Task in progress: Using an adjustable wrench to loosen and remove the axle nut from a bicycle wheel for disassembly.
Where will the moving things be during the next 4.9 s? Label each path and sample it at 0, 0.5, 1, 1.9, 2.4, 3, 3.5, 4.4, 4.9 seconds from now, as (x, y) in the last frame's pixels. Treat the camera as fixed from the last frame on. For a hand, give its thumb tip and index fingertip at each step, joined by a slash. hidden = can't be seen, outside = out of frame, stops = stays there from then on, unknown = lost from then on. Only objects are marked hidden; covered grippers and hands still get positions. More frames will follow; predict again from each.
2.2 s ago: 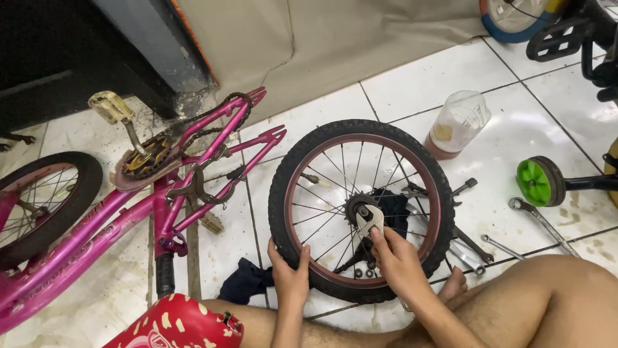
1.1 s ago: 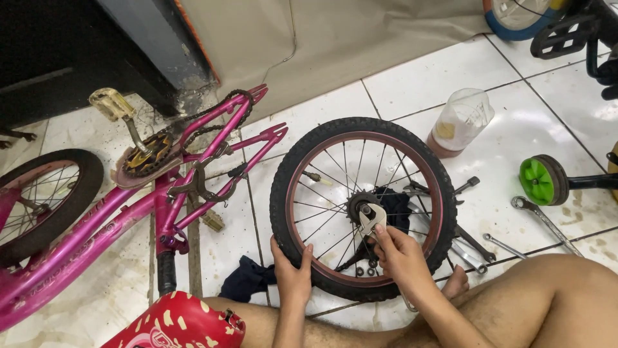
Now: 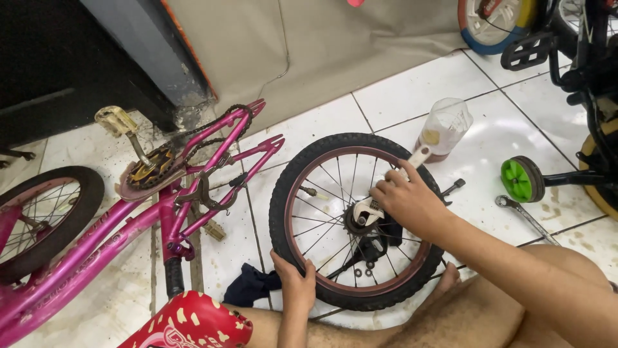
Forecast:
silver adjustable wrench: (388, 189) (328, 201) (324, 187) (408, 226) (408, 233) stops
right hand: (393, 201)/(375, 188) (352, 209)/(344, 211) (346, 196)/(328, 198) (391, 231)/(388, 219) (394, 225)/(390, 230) (393, 225)/(391, 230) (392, 224)/(390, 238) (387, 224)/(387, 227) (385, 225)/(389, 227)

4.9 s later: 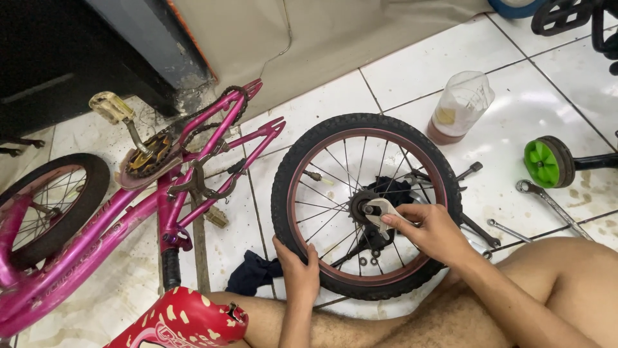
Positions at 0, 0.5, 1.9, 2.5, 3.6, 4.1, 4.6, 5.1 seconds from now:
silver adjustable wrench: (408, 226) (408, 226) (410, 207) (413, 204) (416, 219) (411, 220) stops
right hand: (384, 220)/(389, 221) (384, 222)/(388, 221) (405, 217)/(394, 197) (405, 216)/(404, 197) (405, 229)/(400, 213) (397, 214)/(398, 213) (391, 217)/(396, 213) (396, 214)/(397, 212)

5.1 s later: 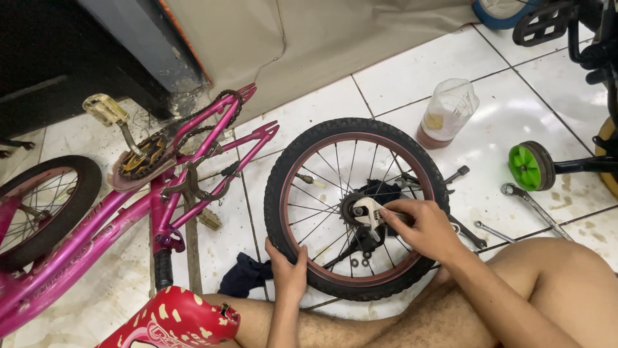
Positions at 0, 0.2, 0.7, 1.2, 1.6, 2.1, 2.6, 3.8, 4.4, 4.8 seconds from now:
silver adjustable wrench: (397, 219) (397, 219) (399, 218) (397, 219) (395, 218) (388, 219) (393, 199) (382, 218) stops
left hand: (303, 249)/(272, 234) (304, 250)/(273, 234) (304, 250)/(273, 235) (304, 249)/(270, 235) (302, 252)/(268, 237) (297, 255)/(268, 238) (295, 258)/(264, 244) (297, 252)/(264, 237) stops
right hand: (386, 214)/(386, 212) (382, 214)/(386, 213) (383, 214)/(387, 214) (379, 215)/(388, 215) (373, 218)/(386, 220) (365, 250)/(380, 211) (387, 211)/(378, 195) (367, 218)/(373, 212) stops

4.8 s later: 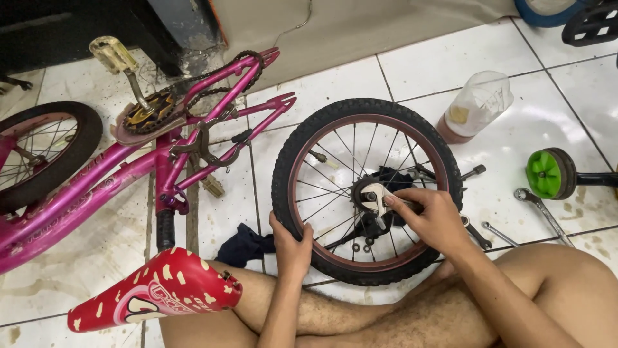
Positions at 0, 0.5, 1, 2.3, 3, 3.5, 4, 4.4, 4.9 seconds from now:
silver adjustable wrench: (404, 207) (407, 203) (409, 203) (379, 154) (341, 166) (322, 186) (329, 194) (329, 201) (337, 231)
small bicycle wheel with black tire and pink rim: (367, 191) (368, 188) (369, 189) (361, 187) (360, 190) (352, 195) (357, 196) (360, 198) (365, 196)
left hand: (307, 223)/(275, 209) (308, 222)/(274, 208) (309, 222)/(275, 207) (304, 219)/(271, 205) (304, 221)/(270, 206) (307, 218)/(280, 182) (305, 206)/(302, 185) (294, 214)/(302, 199) (317, 258)/(314, 245)
right hand: (392, 201)/(393, 198) (389, 203)/(396, 197) (388, 205)/(400, 201) (380, 160)/(371, 157) (349, 166)/(344, 175) (346, 189)/(344, 195) (346, 189)/(343, 199) (346, 213)/(343, 220) (340, 226)/(331, 238)

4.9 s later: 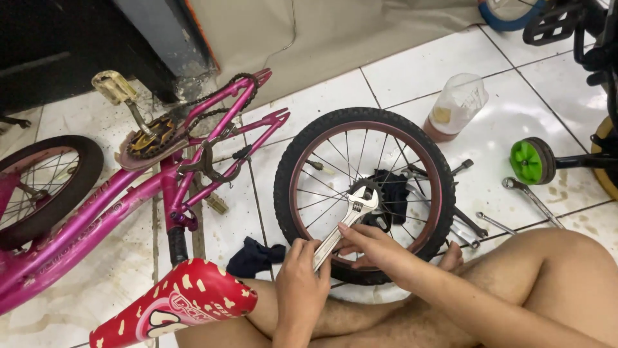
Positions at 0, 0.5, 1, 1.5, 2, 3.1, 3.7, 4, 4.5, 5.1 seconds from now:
silver adjustable wrench: (341, 231) (380, 232) (408, 210) (406, 180) (369, 172) (333, 185) (357, 223) (365, 230) (379, 233) (400, 230)
left hand: (324, 260)/(320, 247) (352, 268)/(341, 257) (335, 249)/(304, 229) (330, 251)/(292, 223) (328, 262)/(289, 234) (329, 247)/(282, 225) (297, 242)/(306, 228) (363, 265)/(350, 246) (390, 273)/(378, 253) (351, 245)/(334, 220)
right hand: (343, 226)/(336, 239) (386, 207)/(369, 238) (393, 197)/(400, 222) (382, 173)/(416, 186) (346, 179)/(378, 173) (324, 184)/(318, 177) (353, 235)/(345, 228) (366, 254)/(359, 241) (392, 219)/(387, 219) (391, 206)/(389, 231)

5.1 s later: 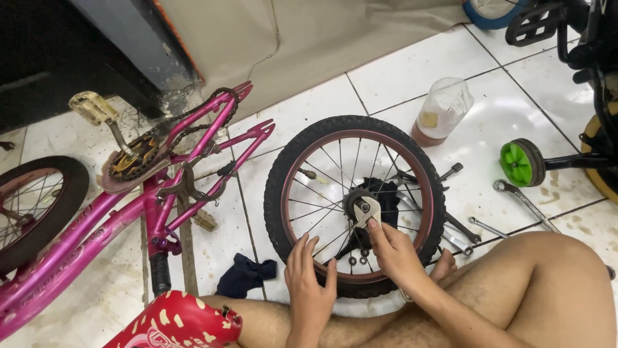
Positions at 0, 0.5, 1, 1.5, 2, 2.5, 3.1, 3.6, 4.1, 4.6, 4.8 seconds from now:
silver adjustable wrench: (383, 246) (379, 241) (375, 241) (379, 241) (379, 242) (384, 249) (402, 197) (402, 210) (397, 224) stops
left hand: (334, 264)/(317, 238) (344, 266)/(327, 242) (345, 266)/(325, 245) (347, 267)/(327, 244) (348, 268)/(326, 244) (344, 269)/(327, 245) (343, 273)/(330, 244) (343, 275)/(329, 243) (345, 274)/(330, 244) stops
right hand: (373, 222)/(373, 247) (368, 218)/(373, 248) (363, 223)/(360, 230) (365, 222)/(355, 225) (364, 222)/(358, 227) (371, 224)/(359, 226) (397, 209)/(383, 193) (401, 219)/(394, 201) (375, 219)/(376, 228) (373, 219)/(386, 229) (371, 220)/(376, 231)

